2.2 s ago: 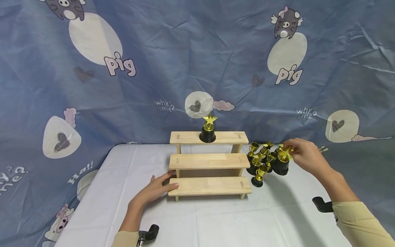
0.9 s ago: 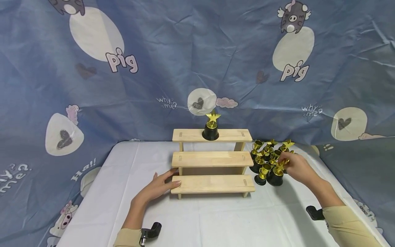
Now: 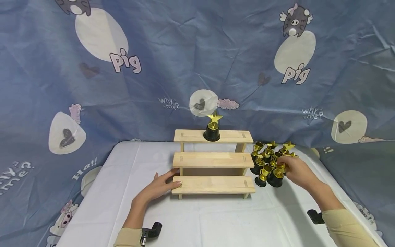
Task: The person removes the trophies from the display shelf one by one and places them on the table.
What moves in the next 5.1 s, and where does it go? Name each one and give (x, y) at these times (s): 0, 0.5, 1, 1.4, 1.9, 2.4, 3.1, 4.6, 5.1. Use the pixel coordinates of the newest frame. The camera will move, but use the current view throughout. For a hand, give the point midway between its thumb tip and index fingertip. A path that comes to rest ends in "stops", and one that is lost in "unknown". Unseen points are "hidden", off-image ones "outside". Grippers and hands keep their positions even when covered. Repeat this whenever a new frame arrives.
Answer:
gold star trophy with black base: (212, 128) (212, 128) (212, 128) (212, 128) (212, 128) (212, 128) (212, 128) (215, 129) (226, 131)
right hand: (278, 166) (278, 165) (277, 158) (268, 147) (248, 136) (234, 127) (217, 115) (215, 117) (225, 119)

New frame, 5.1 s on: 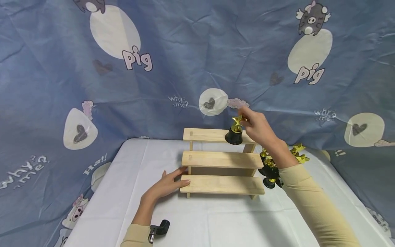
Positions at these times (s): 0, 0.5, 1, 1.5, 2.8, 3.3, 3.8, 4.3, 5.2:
gold star trophy with black base: (235, 131) (244, 133) (252, 135) (262, 137) (296, 149) (308, 156) (314, 162) (310, 171) (305, 180)
right hand: (235, 119) (244, 121) (253, 123) (264, 126) (301, 138) (314, 146) (319, 152) (313, 161) (308, 172)

